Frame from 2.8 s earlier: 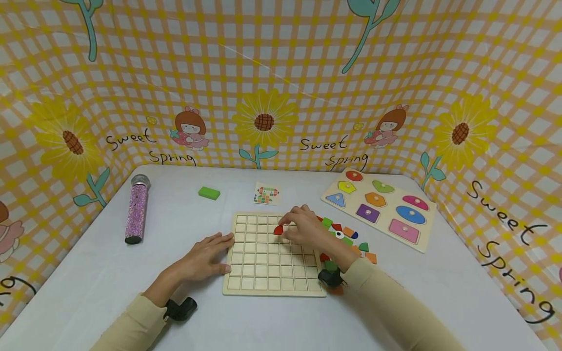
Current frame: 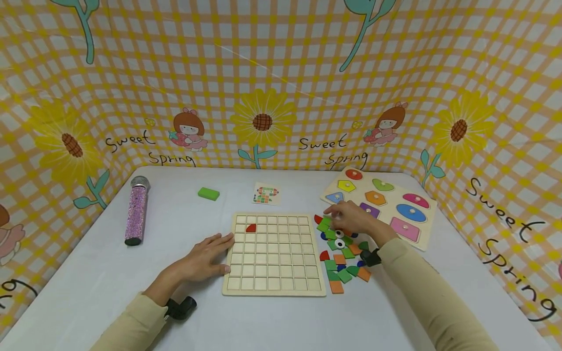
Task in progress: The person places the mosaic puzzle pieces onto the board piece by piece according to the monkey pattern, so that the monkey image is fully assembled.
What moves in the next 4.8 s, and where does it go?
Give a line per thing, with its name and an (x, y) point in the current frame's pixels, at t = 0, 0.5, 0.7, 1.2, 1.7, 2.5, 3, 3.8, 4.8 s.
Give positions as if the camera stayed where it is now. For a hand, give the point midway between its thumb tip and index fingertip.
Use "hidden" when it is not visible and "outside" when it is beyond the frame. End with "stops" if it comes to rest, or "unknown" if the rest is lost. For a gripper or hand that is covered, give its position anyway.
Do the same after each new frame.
light green square puzzle piece: (327, 222) (327, 222) (329, 223) (329, 224) (329, 224) (318, 222) (278, 225) (262, 228) (261, 228)
right hand: (341, 218) (340, 221) (342, 222) (342, 223) (343, 224) (332, 219) (294, 224) (278, 227) (278, 229)

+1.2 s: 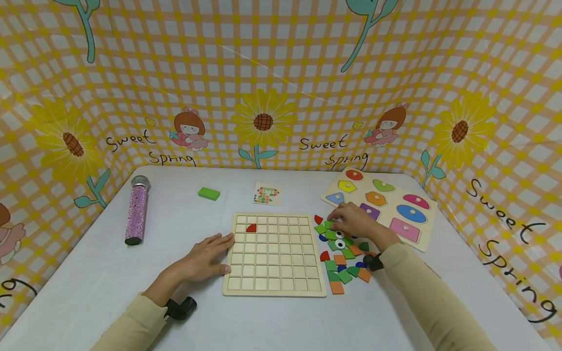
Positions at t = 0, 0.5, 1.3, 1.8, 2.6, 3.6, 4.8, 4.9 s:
light green square puzzle piece: (329, 224) (330, 225) (318, 222) (279, 225) (262, 228) stops
right hand: (342, 224) (344, 225) (333, 220) (295, 224) (278, 227) (278, 229) (337, 229) (339, 231)

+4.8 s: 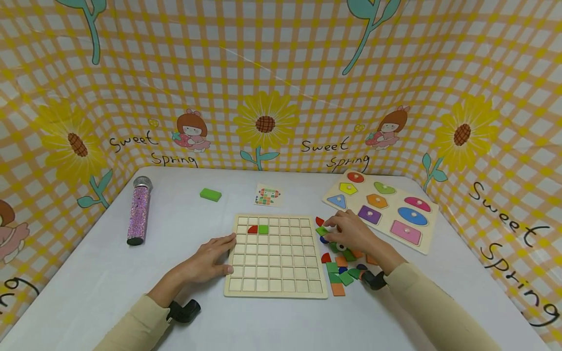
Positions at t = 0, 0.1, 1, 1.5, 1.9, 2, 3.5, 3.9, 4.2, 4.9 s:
light green square puzzle piece: hidden hidden (331, 237) (310, 231) (283, 230) (279, 230) (274, 230) stops
right hand: (338, 231) (340, 233) (347, 236) (325, 231) (299, 229) (296, 229) (317, 229) (349, 247) (359, 255) (363, 256)

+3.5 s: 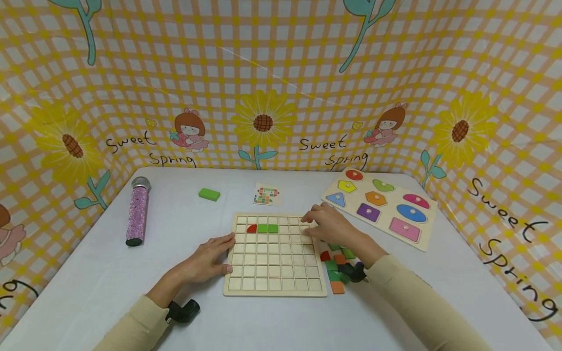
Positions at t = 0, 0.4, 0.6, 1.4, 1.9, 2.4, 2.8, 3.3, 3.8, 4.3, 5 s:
light green square puzzle piece: (348, 253) (348, 253) (348, 253) (349, 255) (350, 258) (350, 259) (350, 258) (332, 247) (293, 233) (285, 228) (283, 229)
right hand: (316, 228) (349, 245) (358, 253) (362, 254) (363, 257) (364, 257) (364, 257) (347, 248) (309, 232) (301, 228) (300, 228)

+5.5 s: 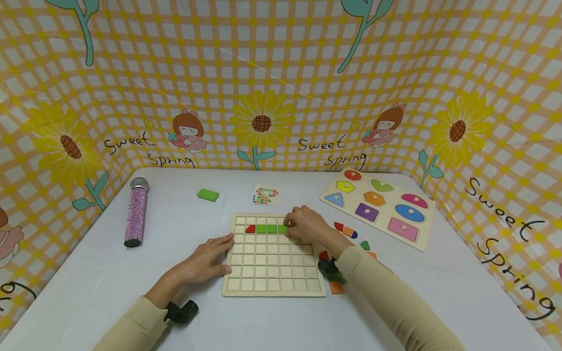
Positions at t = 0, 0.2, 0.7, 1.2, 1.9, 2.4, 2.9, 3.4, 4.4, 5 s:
red quarter-circle puzzle piece: (338, 226) (338, 226) (338, 226) (338, 226) (333, 224) (331, 226) (331, 223) (331, 223) (302, 225) (293, 227)
right hand: (299, 229) (303, 226) (343, 220) (357, 227) (343, 227) (344, 228) (342, 226) (345, 225) (315, 225) (306, 229)

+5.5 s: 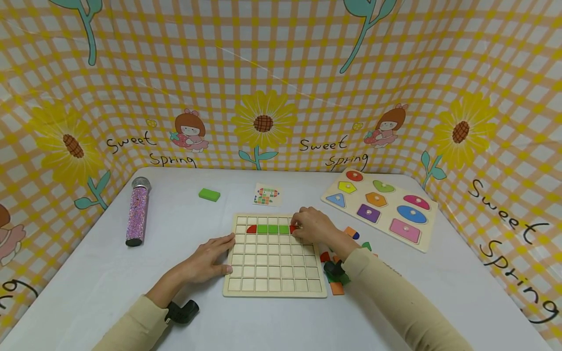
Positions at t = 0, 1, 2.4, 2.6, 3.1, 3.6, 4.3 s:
dark blue semicircle puzzle piece: hidden hidden (323, 239) (322, 237) (282, 233) (249, 230) (243, 235)
right hand: (306, 229) (328, 233) (337, 238) (335, 237) (298, 233) (266, 231) (260, 236)

